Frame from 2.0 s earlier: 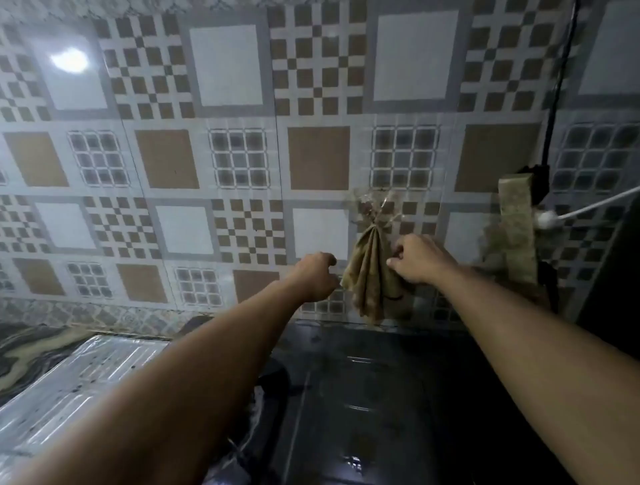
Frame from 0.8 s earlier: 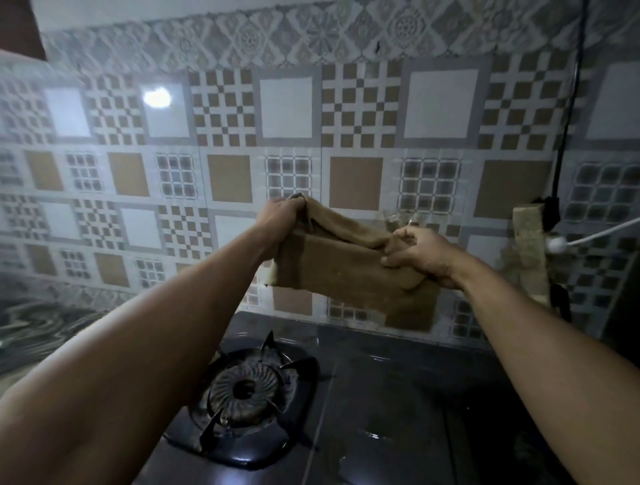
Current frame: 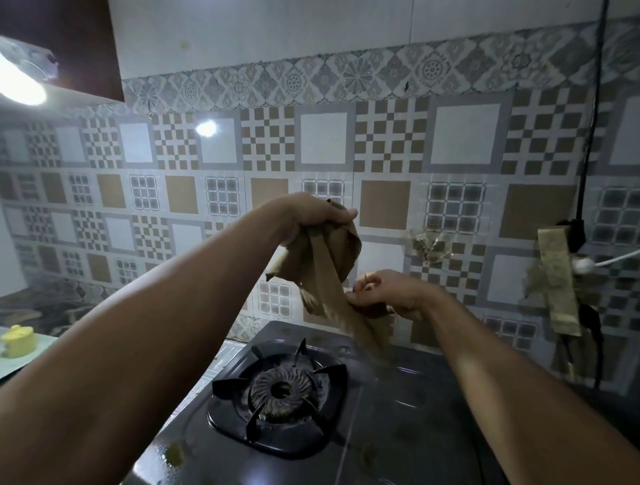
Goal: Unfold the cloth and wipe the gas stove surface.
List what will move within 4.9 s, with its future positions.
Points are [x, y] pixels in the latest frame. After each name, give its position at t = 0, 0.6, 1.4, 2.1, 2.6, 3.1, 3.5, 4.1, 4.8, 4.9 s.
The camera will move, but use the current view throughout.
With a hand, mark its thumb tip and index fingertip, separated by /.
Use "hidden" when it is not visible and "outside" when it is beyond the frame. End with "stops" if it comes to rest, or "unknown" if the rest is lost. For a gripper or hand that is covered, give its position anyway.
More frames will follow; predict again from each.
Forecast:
brown cleaning cloth: [328, 277] [339, 286] [349, 300] [349, 293] [363, 308] [354, 306] [355, 296] [357, 344] [314, 340] [301, 337]
left hand: [357, 218]/[337, 230] [312, 230]/[298, 229] [319, 271]/[307, 282] [316, 274]/[316, 272] [331, 281]/[329, 281] [360, 278]/[346, 283] [352, 283]/[359, 281] [280, 332]/[256, 319] [266, 340]/[248, 333] [264, 340]/[246, 337]
right hand: [342, 302]/[350, 298] [346, 240]/[326, 255] [370, 261]/[374, 262] [380, 259]/[381, 266] [392, 270]/[396, 283] [384, 267]/[354, 287] [380, 282]/[352, 306] [338, 317]/[335, 328] [320, 342]/[317, 327] [308, 339]/[304, 324]

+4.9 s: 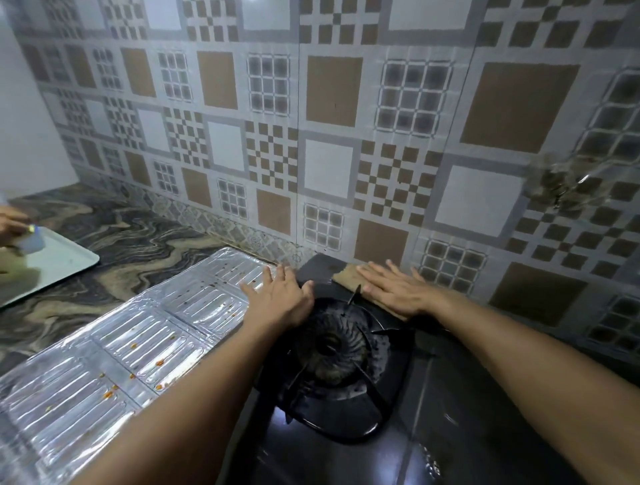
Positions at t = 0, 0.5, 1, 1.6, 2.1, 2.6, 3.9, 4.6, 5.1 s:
brown cleaning cloth: [354, 280] [304, 274] [309, 269] [346, 279] [428, 308] [436, 351] [439, 403] outside outside
left hand: [310, 280]/[288, 271] [298, 275]/[269, 273] [305, 275]/[257, 279] [319, 284]/[309, 261] [317, 289]/[310, 268] [403, 307]/[386, 276] [406, 305]/[377, 276] [335, 318]/[302, 287] [253, 336]/[252, 334]
right hand: [364, 285]/[358, 265] [299, 277]/[289, 260] [314, 278]/[309, 254] [359, 285]/[346, 266] [439, 317]/[429, 292] [440, 365]/[423, 326] [431, 438]/[414, 378] outside/[349, 470] outside/[286, 475]

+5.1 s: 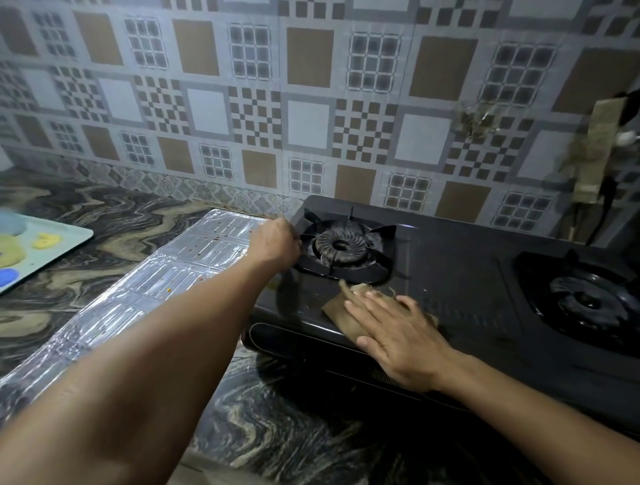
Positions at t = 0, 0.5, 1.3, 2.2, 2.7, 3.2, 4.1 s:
brown cleaning cloth: [355, 312] [285, 292] [255, 284] [248, 287] [304, 307] [339, 299] [278, 251]
left hand: [295, 240]/[291, 243] [230, 295]/[242, 301] [232, 329]/[252, 316] [245, 314]/[246, 325] [235, 288]/[242, 292] [263, 287]/[237, 299] [256, 291]/[243, 290]
right hand: [359, 335]/[346, 297] [282, 313]/[276, 277] [254, 297]/[250, 268] [251, 305]/[233, 281] [314, 333]/[299, 293] [343, 323]/[331, 290] [268, 240]/[267, 237]

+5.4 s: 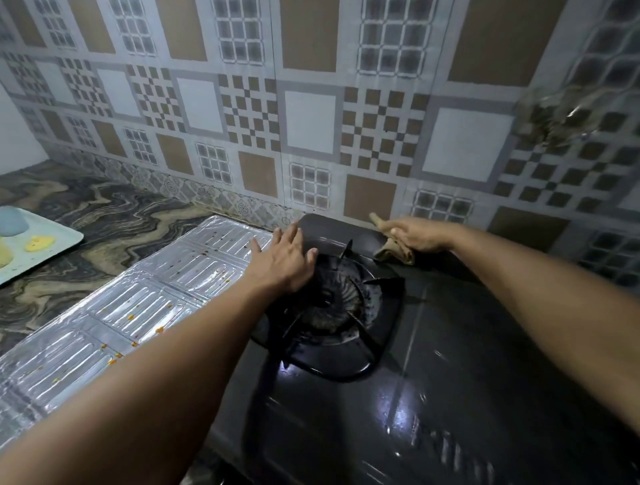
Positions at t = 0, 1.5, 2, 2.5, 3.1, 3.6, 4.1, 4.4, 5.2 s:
brown cleaning cloth: [394, 247] [565, 319] outside outside outside outside outside outside outside
left hand: [314, 247]/[299, 225] [462, 298]/[451, 262] [561, 331]/[530, 309] [574, 320]/[554, 316] [556, 329]/[545, 309] outside/[555, 310] outside/[547, 303] outside/[556, 310] outside/[575, 293]
right hand: [391, 231]/[380, 229] [562, 308]/[570, 280] [623, 312]/outside outside outside outside outside outside outside

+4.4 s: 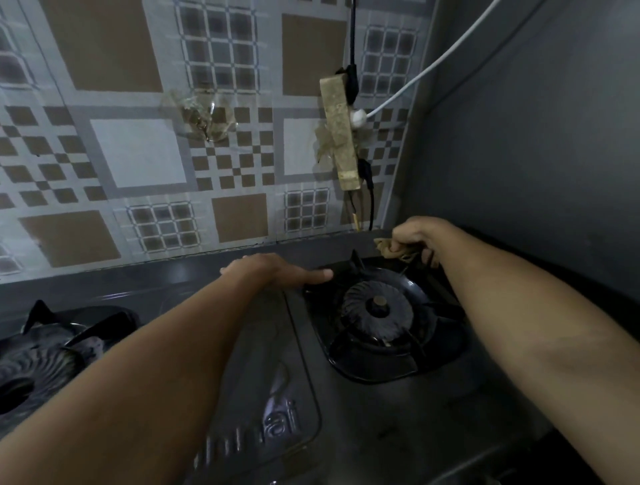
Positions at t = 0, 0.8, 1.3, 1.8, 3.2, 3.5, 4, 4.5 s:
brown cleaning cloth: [394, 249] [469, 312] [490, 360] [474, 355] [531, 394] [468, 387] [395, 404] [304, 423]
left hand: [335, 282]/[277, 265] [336, 280]/[274, 248] [415, 333]/[393, 292] [424, 341]/[387, 289] [428, 344]/[385, 287] [427, 343]/[385, 286] [374, 305]/[357, 275] [194, 316]/[172, 284]
right hand: [399, 252]/[402, 249] [468, 317]/[476, 321] [479, 376]/[489, 329] [479, 366]/[478, 362] [526, 402]/[519, 373] [472, 407]/[464, 374] [390, 443]/[397, 393] outside/[324, 386]

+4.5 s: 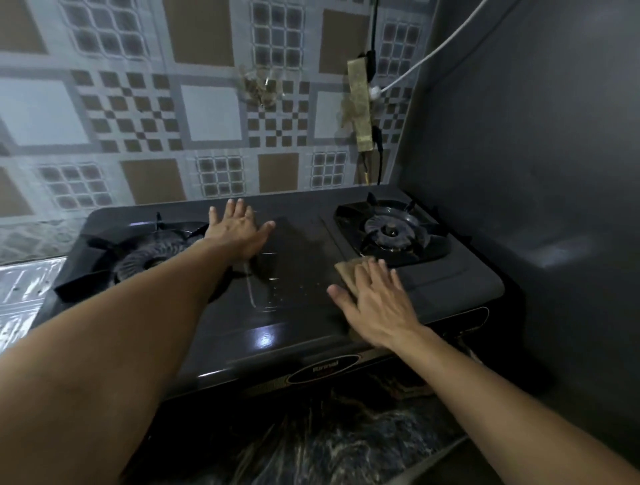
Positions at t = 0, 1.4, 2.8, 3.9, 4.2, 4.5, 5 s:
brown cleaning cloth: [352, 272] [298, 214] [250, 244] [322, 254] [256, 295] [320, 282] [404, 275]
left hand: [271, 221]/[248, 205] [226, 220]/[213, 223] [213, 226]/[211, 223] [218, 226]/[206, 216] [222, 225]/[210, 213] [252, 235]/[252, 216] [332, 275]/[338, 270]
right hand: [331, 289]/[358, 263] [282, 211]/[299, 210] [254, 250]/[248, 235] [317, 265]/[325, 251] [249, 318]/[261, 292] [315, 303]/[321, 276] [399, 290]/[400, 270]

